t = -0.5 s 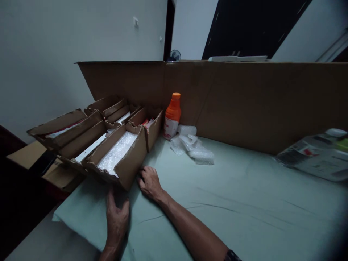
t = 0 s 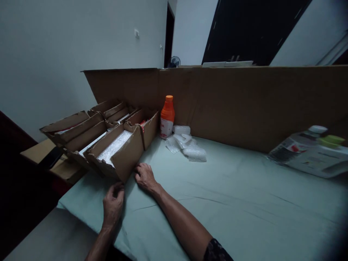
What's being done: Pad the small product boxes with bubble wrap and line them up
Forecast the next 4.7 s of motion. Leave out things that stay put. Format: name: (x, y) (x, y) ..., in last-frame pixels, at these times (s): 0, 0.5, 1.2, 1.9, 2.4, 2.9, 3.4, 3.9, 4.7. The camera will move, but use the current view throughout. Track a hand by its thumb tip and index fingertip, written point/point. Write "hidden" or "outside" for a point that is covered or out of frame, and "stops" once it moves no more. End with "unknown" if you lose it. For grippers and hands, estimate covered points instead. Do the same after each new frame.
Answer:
wide bubble wrap sheet: (115, 146) (115, 146) (126, 138) (119, 113) (183, 121) (178, 142) stops
folded bubble wrap piece: hidden hidden (147, 123) (144, 111) (167, 123) (186, 132) (203, 141) stops
small bubble wrap piece: hidden hidden hidden hidden hidden (117, 120) (111, 112) hidden hidden
left hand: (122, 188)/(122, 184) (138, 198)/(140, 196) (124, 152)/(127, 148) (119, 111)/(120, 110) (107, 123)/(117, 120) (114, 126)/(118, 124) (102, 111)/(106, 112) (84, 125)/(84, 126) (81, 136)/(89, 129)
right hand: (135, 174)/(134, 172) (137, 221)/(133, 202) (145, 120)/(145, 119) (145, 108)/(143, 106) (178, 127)/(184, 128) (161, 133)/(160, 129) (127, 127)/(124, 108) (163, 138)/(161, 126) (135, 125)/(134, 124)

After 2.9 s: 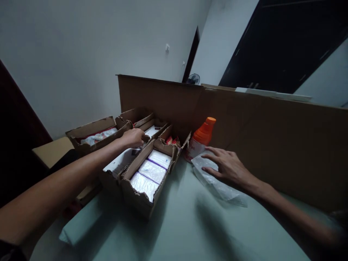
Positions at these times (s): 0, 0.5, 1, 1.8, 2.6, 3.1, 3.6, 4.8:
long bubble wrap strip: (228, 193) (228, 193) (228, 193) (228, 193) (228, 193) (213, 183) (226, 224) (239, 255)
folded bubble wrap piece: (221, 163) (238, 177) stops
small bubble wrap piece: (147, 135) (150, 129) hidden hidden hidden hidden hidden hidden
left hand: (143, 143)/(146, 140) (142, 126)/(144, 128) (114, 138)/(112, 138) (108, 151)/(116, 141) unknown
right hand: (202, 165)/(200, 158) (174, 156)/(174, 131) (205, 172)/(199, 154) (173, 149)/(170, 146) (263, 223)/(252, 214) (234, 189)/(229, 192) (259, 240)/(250, 225) (248, 256)/(239, 243)

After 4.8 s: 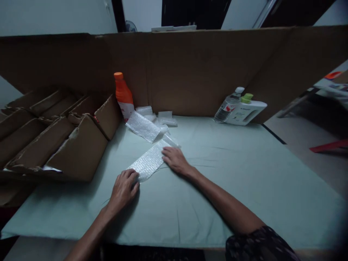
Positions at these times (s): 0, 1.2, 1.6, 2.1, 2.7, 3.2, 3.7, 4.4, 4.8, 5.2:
cardboard box of white and purple packs: (63, 151) (63, 151) (63, 151) (69, 155) (113, 184) (145, 147) stops
wide bubble wrap sheet: (144, 126) (144, 126) (138, 121) (158, 112) (171, 176) (185, 152) (182, 244) (144, 185) (151, 184) (156, 193)
long bubble wrap strip: (151, 161) (153, 134) (161, 136) stops
left hand: (136, 182)/(140, 176) (129, 139)/(129, 129) (100, 156)/(95, 142) (73, 168)/(76, 165) (90, 221)/(67, 200) (130, 165)/(123, 155) (143, 217)/(145, 182) (132, 193)/(136, 183) (129, 183)/(127, 176) (134, 194)/(129, 179)
right hand: (163, 159)/(160, 155) (176, 128)/(177, 122) (147, 120)/(148, 121) (168, 112)/(169, 112) (172, 169)/(175, 168) (186, 150)/(190, 153) (190, 233)/(188, 224) (155, 188)/(150, 181) (173, 176)/(172, 171) (174, 188)/(176, 174)

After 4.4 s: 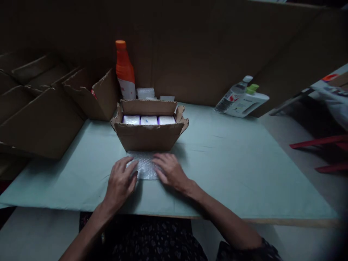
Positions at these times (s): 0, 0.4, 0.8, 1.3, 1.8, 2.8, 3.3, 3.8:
wide bubble wrap sheet: (146, 165) (151, 165) (157, 173) (155, 123) (152, 121) (149, 120) (149, 120) hidden
left hand: (134, 172)/(137, 163) (129, 162)/(128, 157) (135, 172)/(129, 160) (117, 132)/(125, 127) (129, 124)/(128, 126) (131, 140)/(123, 133) (190, 154)/(186, 137) (174, 171)/(179, 163)
right hand: (156, 168)/(151, 162) (173, 159)/(172, 154) (174, 169)/(176, 157) (195, 118)/(185, 112) (171, 118)/(169, 122) (169, 145)/(174, 112) unknown

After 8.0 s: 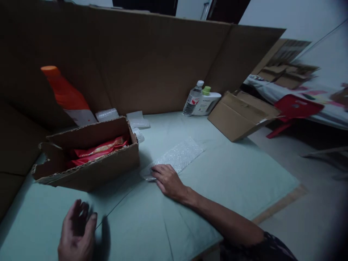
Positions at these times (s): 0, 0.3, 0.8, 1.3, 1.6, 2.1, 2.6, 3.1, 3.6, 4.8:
cardboard box of red snack packets: (90, 156) (90, 156) (90, 156) (90, 156) (90, 156) (90, 156) (90, 156) (90, 156) (97, 156) (124, 140)
long bubble wrap strip: (175, 157) (155, 197) (154, 208) (147, 217) (146, 219) (146, 226) (136, 250) (144, 222) (71, 149) hidden
left hand: (93, 209)/(77, 199) (125, 244)/(117, 211) (141, 223)/(138, 200) (138, 252)/(143, 228) (137, 232)/(137, 212) (136, 231)/(135, 213) (134, 243)/(122, 213) (106, 224)/(90, 206) (71, 199)/(74, 191) (96, 177)/(85, 161)
right hand: (154, 181)/(148, 178) (150, 237)/(141, 234) (162, 252)/(155, 231) (156, 237)/(147, 236) (161, 241)/(152, 232) (160, 240)/(152, 227) (152, 237)/(147, 228) (157, 213)/(155, 208) (117, 141)/(110, 138) (150, 158)/(149, 142)

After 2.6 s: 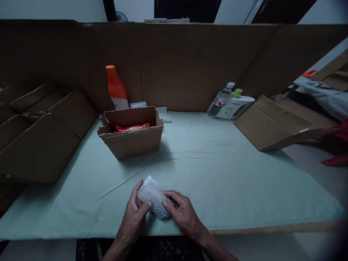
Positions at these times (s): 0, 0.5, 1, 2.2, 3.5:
cardboard box of red snack packets: (132, 133) (132, 133) (133, 131) (152, 125) hidden
long bubble wrap strip: (154, 197) (164, 175) (134, 113) hidden hidden
left hand: (150, 198)/(142, 181) (136, 174)/(131, 156) (117, 152)/(120, 147) (132, 145)/(125, 134) (190, 180)/(182, 163)
right hand: (164, 201)/(160, 195) (172, 180)/(170, 178) (152, 120)/(147, 117) (171, 142)/(172, 130) unknown

